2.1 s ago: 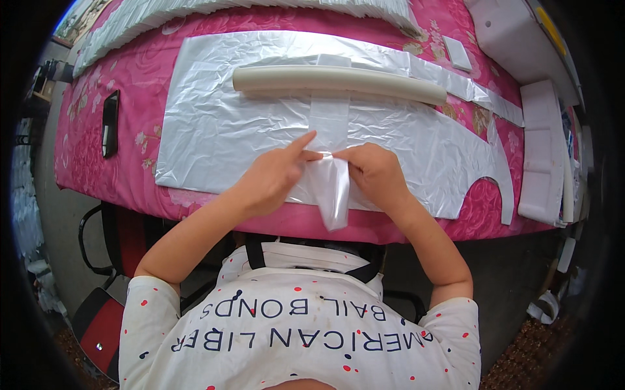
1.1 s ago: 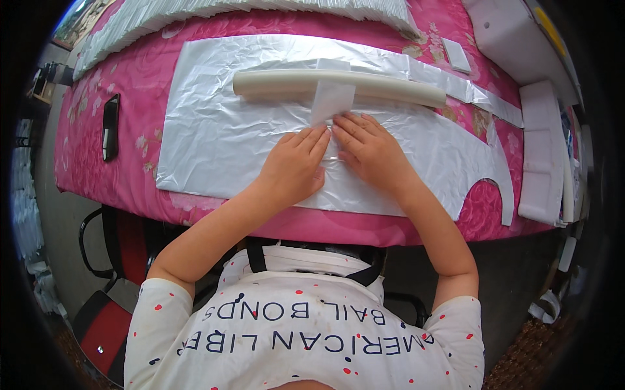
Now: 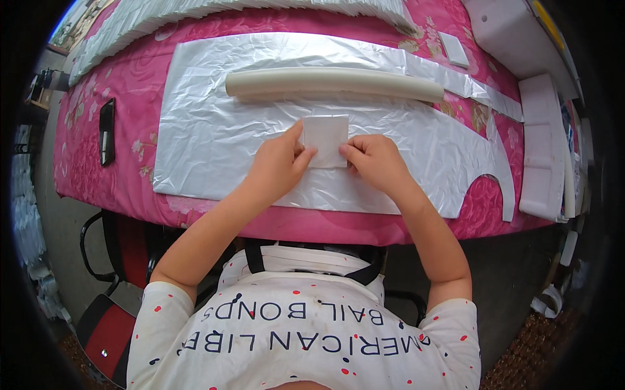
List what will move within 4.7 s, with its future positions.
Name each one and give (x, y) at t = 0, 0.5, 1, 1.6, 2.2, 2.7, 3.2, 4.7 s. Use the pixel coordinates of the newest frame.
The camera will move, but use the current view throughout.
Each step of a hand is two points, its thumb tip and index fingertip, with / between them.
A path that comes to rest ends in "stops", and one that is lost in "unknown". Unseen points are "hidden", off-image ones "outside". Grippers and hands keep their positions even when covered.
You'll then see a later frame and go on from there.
cream plastic tube: (335, 81) (335, 81) (335, 81) (335, 81) (335, 81) (333, 89) (363, 145) (390, 164)
white plastic apron: (325, 141) (330, 138) (328, 148) (287, 234) (449, 50) (455, 49) stops
white plastic apron: (262, 127) (262, 127) (262, 127) (262, 127) (262, 127) (262, 127) (262, 127) (297, 137)
left hand: (312, 153)/(306, 121) (346, 177)/(333, 117) (340, 199)/(328, 129) (284, 239)/(303, 210) (299, 216)/(308, 175) (324, 192)/(328, 139) (368, 213)/(373, 152) (218, 136)/(221, 137)
right hand: (344, 149)/(344, 157) (343, 142)/(347, 156) (365, 182)/(374, 176) (311, 228)/(297, 211) (458, 59)/(456, 51) (404, 125)/(406, 97) (439, 177)/(445, 153) (387, 232)/(408, 215)

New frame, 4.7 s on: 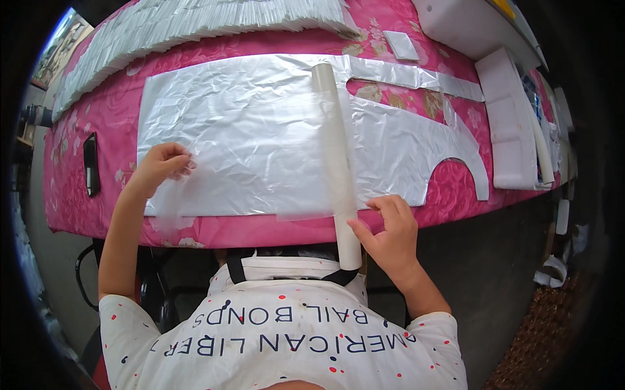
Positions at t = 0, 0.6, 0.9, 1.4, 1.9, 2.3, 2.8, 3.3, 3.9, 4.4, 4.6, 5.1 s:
cream plastic tube: (338, 161) (340, 164) (340, 164) (340, 159) (340, 159) (340, 159) (340, 159) (340, 162) (215, 166) (158, 161) (156, 173) (204, 154)
white plastic apron: (259, 151) (263, 135) (269, 136) (274, 127) (277, 130) (269, 125) (246, 127) (255, 136) (213, 132) (157, 132) (152, 137) (206, 114)
left hand: (188, 158)/(191, 159) (315, 155)/(320, 122) (326, 161)/(324, 125) (324, 163)/(324, 126) (326, 164)/(324, 128) (320, 160)/(318, 127) (315, 154)/(318, 119) (309, 67)/(322, 79) (156, 158)/(162, 147) (179, 234)/(151, 214) (177, 238)/(168, 213) (211, 239)/(229, 213)
right hand: (351, 226)/(369, 207) (333, 240)/(352, 235) (338, 206)/(355, 210) (389, 61)/(381, 60) (490, 93)/(488, 90) (264, 108)/(255, 79) (171, 205)/(161, 166) (351, 175)/(344, 143) (195, 183)/(187, 171) (144, 177)/(133, 152) (140, 156)/(154, 120) (183, 124)/(192, 108)

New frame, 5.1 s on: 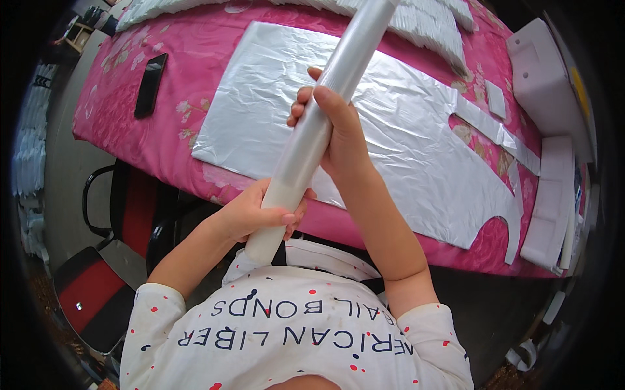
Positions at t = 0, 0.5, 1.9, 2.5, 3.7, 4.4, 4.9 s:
cream plastic tube: (317, 127) (353, 149) (283, 226) (360, 170) (398, 178) (397, 88) (398, 91)
white plastic apron: (337, 88) (383, 116) (415, 152) (375, 144) (373, 139) (366, 151) (368, 156)
left hand: (295, 218)/(311, 194) (316, 183)/(330, 179) (246, 257)/(257, 251) (339, 214)/(365, 185) (337, 249)/(364, 214) (331, 244)/(354, 221) (329, 234)/(340, 222)
right hand: (318, 88)/(314, 74) (340, 135)/(348, 122) (473, 114)/(470, 116) (407, 90)/(405, 91) (427, 204)/(432, 176) (419, 110)/(413, 85) (372, 198)/(359, 176)

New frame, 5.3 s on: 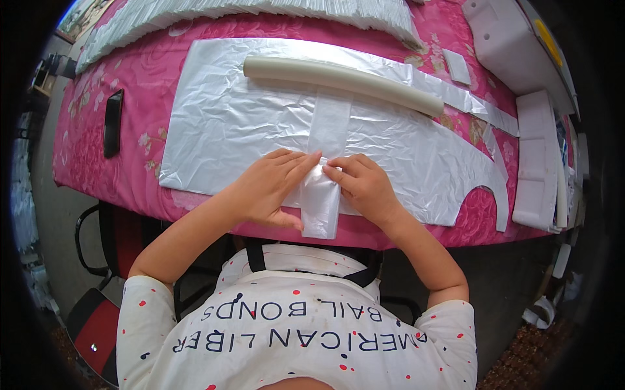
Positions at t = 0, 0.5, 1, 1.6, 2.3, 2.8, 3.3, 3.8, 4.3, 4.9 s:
cream plastic tube: (346, 78) (346, 78) (346, 78) (346, 78) (346, 78) (346, 78) (346, 78) (346, 78) (346, 78) (333, 137)
white plastic apron: (326, 156) (329, 126) (332, 125) (333, 140) (323, 146) (329, 147) (299, 206) (315, 192) (455, 69) (462, 68)
left hand: (306, 229)/(318, 152) (310, 163)/(305, 118) (321, 171)/(324, 132) (305, 177)/(324, 160) (315, 160)/(299, 126) (348, 180)/(328, 122) (299, 236)/(308, 180) (286, 230)/(292, 172) (291, 223)/(286, 165) (344, 186)/(341, 132)
right hand: (341, 180)/(327, 168) (336, 142)/(339, 154) (344, 156)/(349, 126) (349, 163)/(339, 155) (336, 152)/(343, 166) (336, 155)/(344, 166) (351, 209)/(356, 200) (335, 187)/(330, 176) (467, 86)/(462, 75) (364, 203)/(366, 170)

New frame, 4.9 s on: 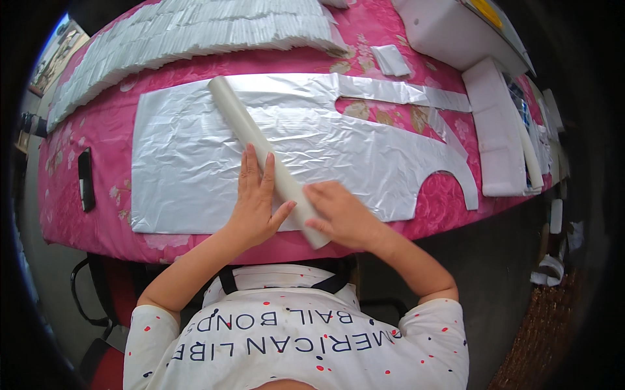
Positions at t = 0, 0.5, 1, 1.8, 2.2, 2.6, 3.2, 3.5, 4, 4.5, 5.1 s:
cream plastic tube: (268, 161) (311, 171) (312, 172) (312, 173) (323, 174) (322, 171) (322, 171) (322, 171) (322, 171) (322, 171) (319, 176)
white plastic apron: (293, 156) (327, 159) (294, 168) (246, 160) (257, 155) (256, 151) (260, 152) (253, 149) (229, 146) (245, 154) (256, 167)
left hand: (290, 204)/(275, 155) (329, 223)/(332, 179) (335, 216)/(330, 174) (257, 177)/(266, 148) (310, 192)/(309, 158) (307, 192)/(307, 156) unknown
right hand: (313, 216)/(309, 185) (449, 166)/(453, 155) (383, 180)/(383, 176) (316, 257)/(334, 251) (321, 248)/(341, 250) (332, 89)/(325, 100) (471, 84)/(471, 80) (315, 49)/(316, 34) (177, 173)/(174, 139) (376, 158)/(382, 134) (324, 220)/(319, 176)

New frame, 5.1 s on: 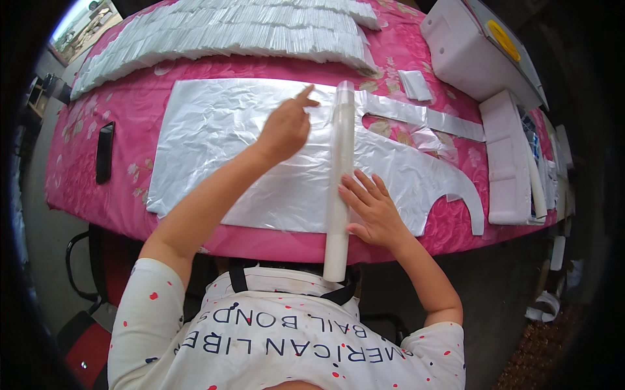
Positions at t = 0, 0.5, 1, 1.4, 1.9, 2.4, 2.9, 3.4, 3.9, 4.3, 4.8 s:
cream plastic tube: (341, 182) (216, 176) (185, 173) (160, 175) (185, 168) (249, 173) (248, 218) (244, 229) (288, 252) (294, 192) (292, 197)
white plastic apron: (283, 166) (221, 156) (190, 147) (166, 143) (187, 142) (258, 144) (264, 188) (287, 166) (315, 165) (299, 159) (297, 160)
left hand: (304, 116)/(313, 87) (142, 193)/(136, 167) (154, 225)/(145, 204) (175, 231)/(145, 207) (175, 254)/(216, 224) (236, 219)/(247, 221) (228, 264)/(240, 267) (221, 274)/(230, 271) (223, 273)/(230, 251) (278, 248)/(294, 220) (291, 271)/(313, 234)
right hand: (339, 226)/(339, 184) (217, 216)/(205, 185) (175, 188)/(165, 162) (143, 160)/(141, 134) (176, 120)/(181, 107) (235, 152)/(247, 142) (305, 116)/(303, 122) (336, 106)/(336, 110) (350, 97)/(353, 98) (316, 99)/(319, 97) (312, 211)/(301, 179)

